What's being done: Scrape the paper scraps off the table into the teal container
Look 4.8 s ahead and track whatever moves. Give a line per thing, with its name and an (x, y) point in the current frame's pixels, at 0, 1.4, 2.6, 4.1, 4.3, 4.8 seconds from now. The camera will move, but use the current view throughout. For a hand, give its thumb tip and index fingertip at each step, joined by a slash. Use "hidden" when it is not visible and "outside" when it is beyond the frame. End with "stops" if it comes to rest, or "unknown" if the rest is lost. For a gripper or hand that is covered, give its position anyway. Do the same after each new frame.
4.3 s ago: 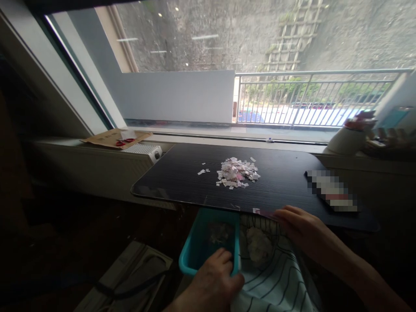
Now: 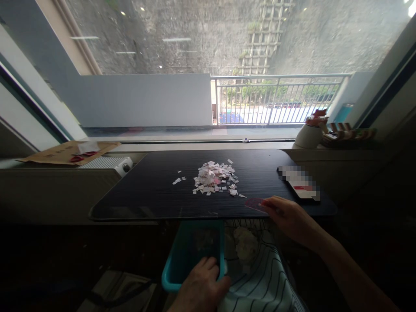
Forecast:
translucent pink plastic scraper: (255, 205) (248, 191) (257, 193) (263, 206) (259, 198) (261, 216)
teal plastic container: (196, 253) (196, 255) (196, 263) (198, 256) stops
left hand: (225, 294)/(224, 290) (222, 301)/(223, 293) outside/(227, 302) (215, 296)/(224, 294) (219, 296)/(226, 293) (223, 294)/(228, 292)
right hand: (264, 206)/(262, 211) (256, 193)/(253, 198) (262, 194)/(261, 197) (271, 209)/(269, 211) (269, 201)/(264, 203) (274, 215)/(266, 217)

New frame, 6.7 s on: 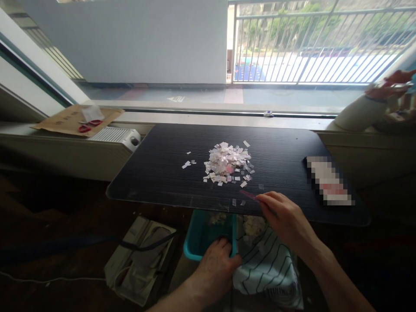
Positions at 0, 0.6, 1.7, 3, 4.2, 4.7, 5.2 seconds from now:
translucent pink plastic scraper: (250, 196) (232, 206) (226, 215) (274, 229) (250, 182) (248, 190) (233, 203)
right hand: (264, 201)/(257, 198) (245, 213)/(238, 212) (242, 219)/(233, 220) (288, 241)/(277, 237) (258, 188)/(253, 188) (258, 195)/(252, 196) (247, 210)/(240, 212)

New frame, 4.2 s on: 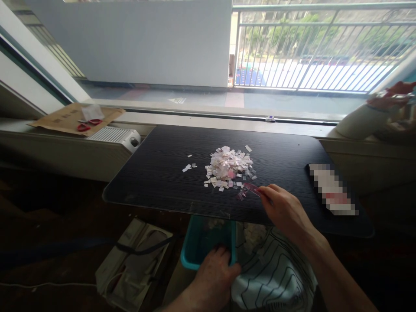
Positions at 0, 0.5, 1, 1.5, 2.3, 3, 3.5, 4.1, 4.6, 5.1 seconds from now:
translucent pink plastic scraper: (252, 188) (251, 197) (235, 210) (225, 223) (226, 212) (225, 217) (247, 184) (259, 185) (263, 199) (255, 184)
right hand: (261, 194)/(256, 194) (261, 202)/(255, 203) (250, 218)/(242, 219) (239, 231)/(231, 231) (240, 218)/(233, 220) (240, 226)/(230, 226) (257, 189)/(253, 191) (269, 190)/(266, 195) (276, 207)/(270, 211) (263, 187)/(259, 190)

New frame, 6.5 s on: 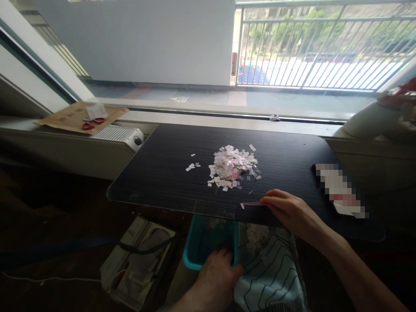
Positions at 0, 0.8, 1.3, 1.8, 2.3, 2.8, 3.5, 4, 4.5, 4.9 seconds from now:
translucent pink plastic scraper: (252, 204) (273, 230) (255, 179) (246, 203) (241, 219) (234, 212) (231, 214) (230, 214) (230, 209) (227, 210)
right hand: (269, 204)/(259, 206) (293, 230)/(282, 227) (264, 185)/(258, 183) (259, 212)/(252, 210) (253, 230)/(245, 233) (248, 217)/(241, 220) (244, 220)/(237, 224) (243, 220)/(237, 227) (243, 215)/(236, 219) (241, 217)/(234, 221)

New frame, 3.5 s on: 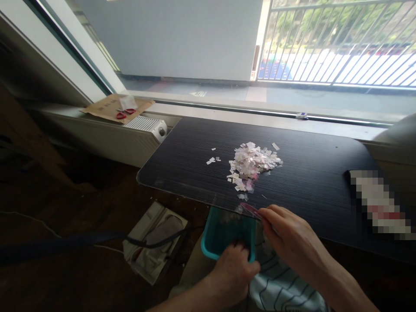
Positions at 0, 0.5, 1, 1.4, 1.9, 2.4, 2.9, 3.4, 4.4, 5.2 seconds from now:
translucent pink plastic scraper: (251, 211) (250, 210) (250, 205) (247, 206) (242, 212) (247, 211) (245, 221) (250, 187) (274, 198) (274, 192)
right hand: (265, 219)/(256, 221) (264, 218)/(257, 224) (264, 213)/(256, 216) (262, 215)/(253, 218) (257, 220)/(251, 227) (264, 222)/(255, 223) (262, 231)/(256, 238) (263, 196)/(257, 198) (289, 205)/(282, 209) (285, 199)/(281, 204)

